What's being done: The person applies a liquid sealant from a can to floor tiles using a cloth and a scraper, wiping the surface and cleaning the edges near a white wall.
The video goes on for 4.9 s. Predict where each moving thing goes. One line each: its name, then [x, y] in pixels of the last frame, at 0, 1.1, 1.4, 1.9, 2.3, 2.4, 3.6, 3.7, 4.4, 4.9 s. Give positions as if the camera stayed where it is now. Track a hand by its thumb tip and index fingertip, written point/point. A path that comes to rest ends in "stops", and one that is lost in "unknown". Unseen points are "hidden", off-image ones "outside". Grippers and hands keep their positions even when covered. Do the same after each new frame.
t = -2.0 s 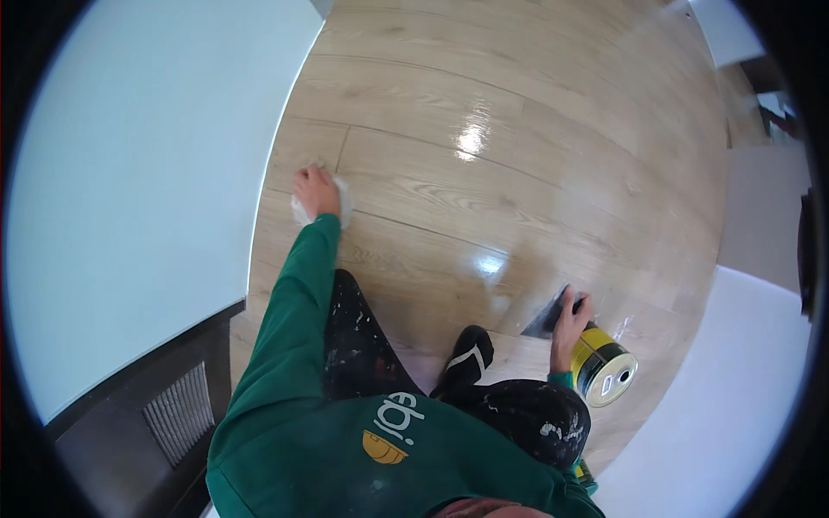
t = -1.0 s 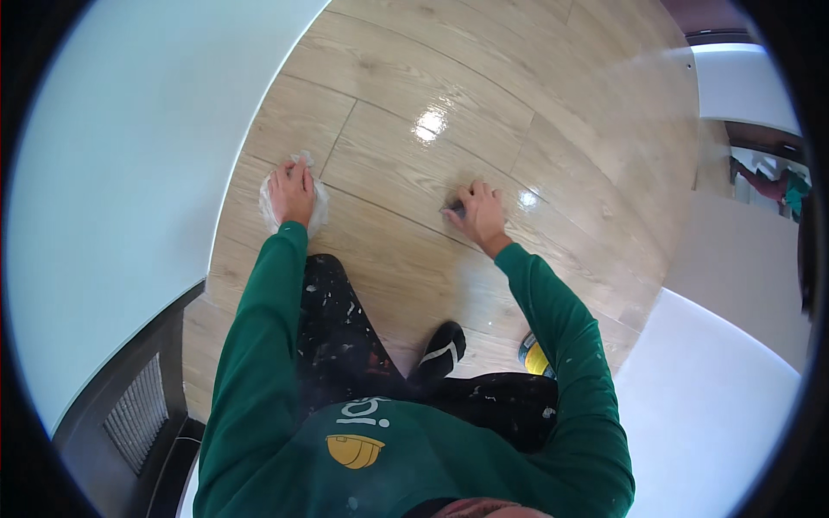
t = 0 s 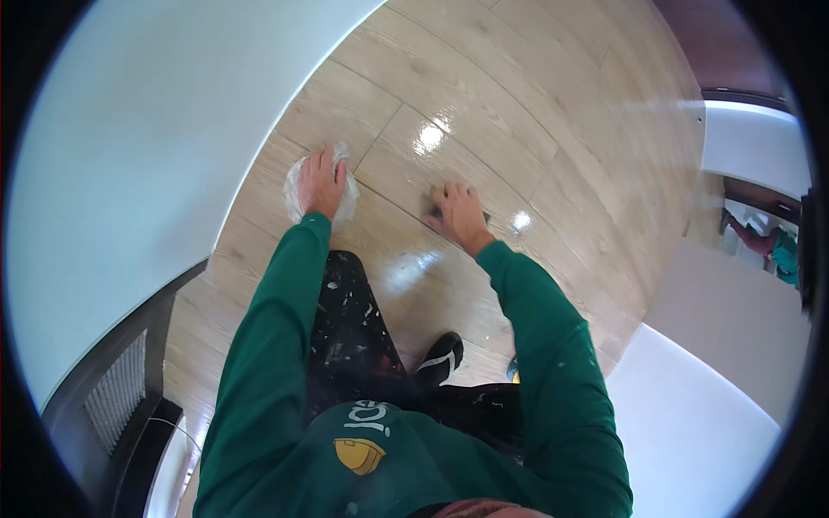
off-white cloth rag: [320, 186] [500, 217] [492, 197] [294, 181] [305, 144] [294, 168] [350, 173] [402, 162] [362, 137] [351, 106]
flat metal scraper: [456, 215] [575, 286] [593, 322] [548, 277] [517, 272] [522, 271] [480, 266] stops
left hand: [341, 161]/[336, 149] [528, 234]/[527, 231] [523, 197]/[521, 193] [316, 164]/[308, 142] [328, 128]/[309, 108] [318, 146]/[296, 126] [336, 151]/[328, 138] [367, 143]/[363, 131] [303, 200]/[289, 184] [303, 205]/[290, 188]
right hand: [433, 215]/[443, 199] [576, 275]/[581, 284] [598, 309]/[598, 320] [543, 259]/[558, 263] [513, 253]/[530, 254] [517, 251]/[534, 254] [445, 218]/[461, 188] [417, 182]/[428, 147] [334, 146]/[336, 118] [336, 92]/[337, 68]

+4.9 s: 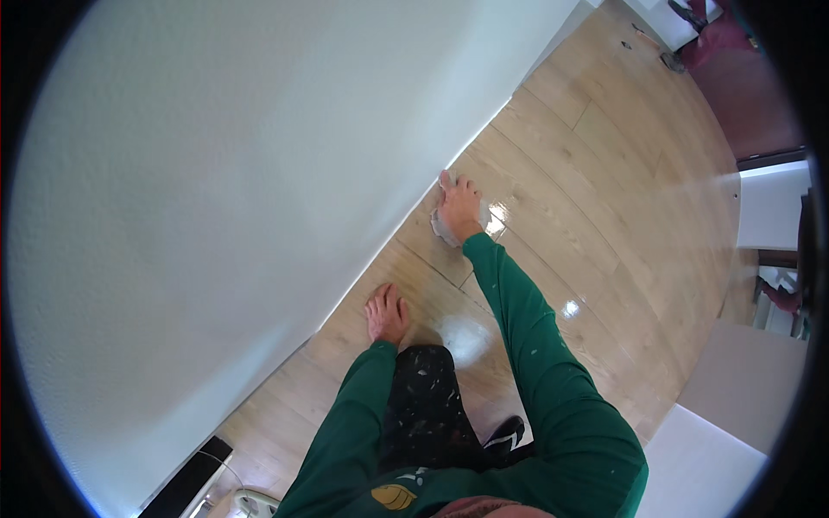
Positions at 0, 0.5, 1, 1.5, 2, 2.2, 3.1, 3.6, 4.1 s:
off-white cloth rag: [453, 216] [450, 226] [430, 259] [427, 263] [426, 262] [425, 261] [421, 253] [419, 269] [433, 240]
right hand: [441, 201]/[443, 177] [440, 201]/[441, 179] [412, 244]/[410, 215] [404, 251]/[398, 233] [404, 242]/[399, 233] [406, 242]/[400, 233] [413, 228]/[410, 215] [400, 247]/[392, 237] [426, 210]/[421, 202]

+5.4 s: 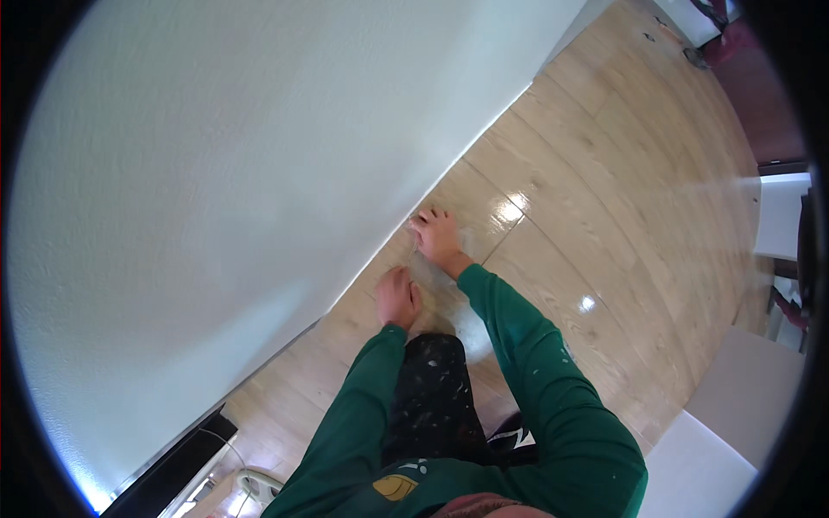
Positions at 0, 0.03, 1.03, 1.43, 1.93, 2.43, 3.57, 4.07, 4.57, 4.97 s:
off-white cloth rag: [435, 256] [438, 253] [431, 248] [437, 250] [449, 228] [462, 206] [473, 299] [506, 331] [553, 452] [484, 443]
left hand: [412, 284]/[405, 268] [412, 284]/[405, 268] [412, 285]/[404, 268] [415, 284]/[407, 267] [415, 284]/[409, 267] [413, 285]/[405, 269] [402, 286]/[396, 269] [409, 280]/[403, 264] [528, 329]/[524, 323] [515, 374]/[530, 367]
right hand: [416, 226]/[412, 218] [420, 222]/[416, 214] [420, 219]/[415, 211] [417, 226]/[413, 216] [443, 196]/[437, 188] [459, 172]/[455, 166] [460, 272]/[460, 265] [520, 310]/[521, 309] [580, 435]/[582, 429] [461, 447]/[478, 432]

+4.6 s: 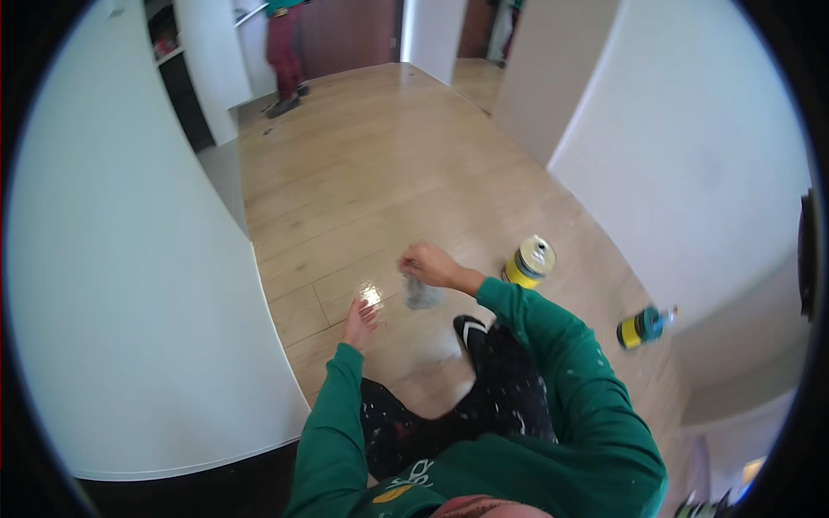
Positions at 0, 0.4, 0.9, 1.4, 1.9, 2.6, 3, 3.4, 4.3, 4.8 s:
off-white cloth rag: [421, 290] [362, 330] [378, 335] [340, 333] [339, 429] [351, 472] [343, 445] [337, 440] [334, 322] [345, 325]
flat metal scraper: [411, 282] [411, 282] [411, 282] [415, 287] [400, 294] [415, 292] [389, 313] [434, 319] [461, 306] [461, 306]
left hand: [357, 297]/[365, 301] [370, 311]/[383, 302] [358, 331]/[376, 320] [314, 335]/[330, 316] [346, 419]/[328, 412] [373, 442]/[336, 452] [311, 462]/[317, 424] [305, 455]/[313, 423] [330, 392]/[332, 386] [339, 456]/[329, 460]
right hand: [405, 270]/[403, 269] [361, 345]/[348, 330] [460, 276]/[458, 264] [436, 300]/[433, 283] [416, 301]/[408, 279] [418, 304]/[418, 274] [390, 316]/[392, 297] [430, 322]/[433, 305] [339, 310]/[332, 313] [331, 323]/[328, 315]

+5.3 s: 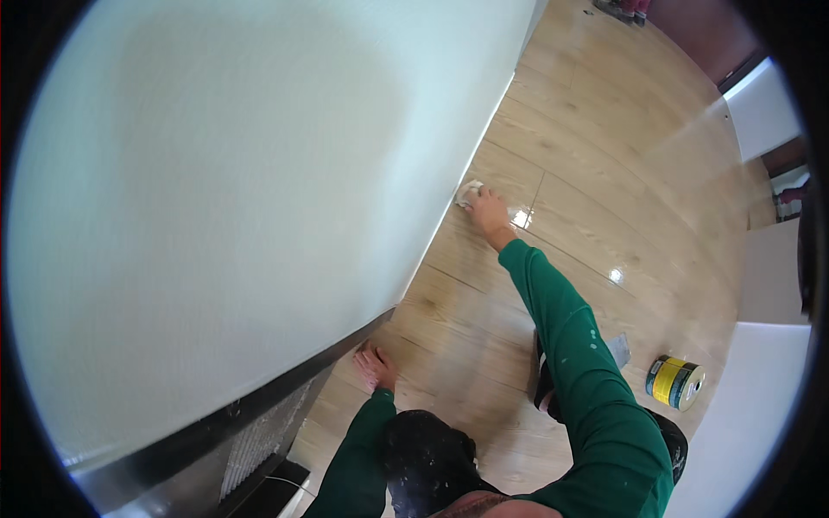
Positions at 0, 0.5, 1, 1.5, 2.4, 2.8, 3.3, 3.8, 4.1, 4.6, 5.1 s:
off-white cloth rag: [473, 198] [442, 309] [469, 281] [474, 224] [460, 252] [463, 245] [478, 215] [469, 228] [469, 234] [453, 268] [460, 263]
right hand: [466, 208]/[467, 197] [428, 304]/[429, 295] [458, 270]/[456, 264] [461, 198]/[459, 198] [440, 236]/[437, 232] [445, 225]/[443, 223] [465, 187]/[464, 186] [455, 210]/[451, 207] [452, 211]/[449, 210] [435, 252]/[432, 249] [441, 247]/[438, 244]

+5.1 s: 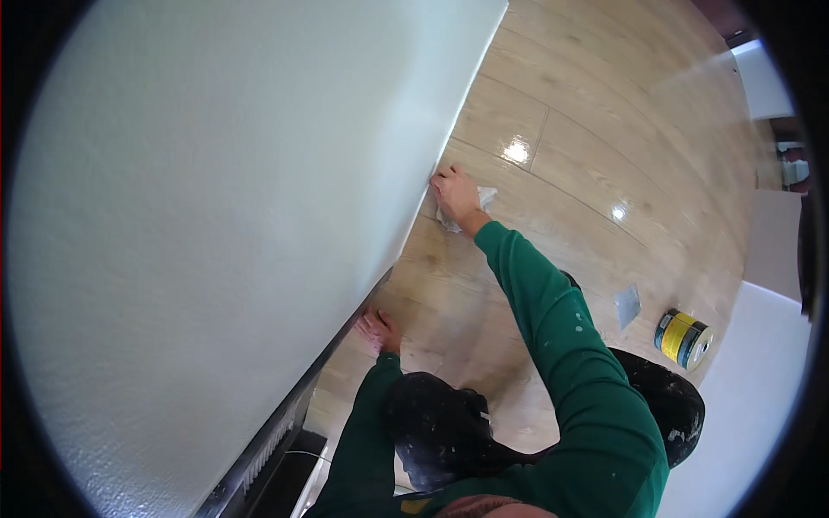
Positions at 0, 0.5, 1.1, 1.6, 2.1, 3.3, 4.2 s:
off-white cloth rag: [459, 208] [451, 227] [451, 224] [458, 194] [469, 176] [553, 241] [606, 296]
left hand: [379, 308]/[368, 300] [379, 308]/[367, 300] [376, 311]/[364, 303] [377, 309]/[364, 302] [378, 306]/[367, 300] [384, 293]/[374, 286] [620, 242]/[651, 271]
right hand: [437, 191]/[433, 189] [430, 212]/[426, 208] [428, 204]/[426, 202] [436, 172]/[434, 170] [447, 150]/[445, 149] [548, 210]/[550, 208] [694, 281]/[682, 262]

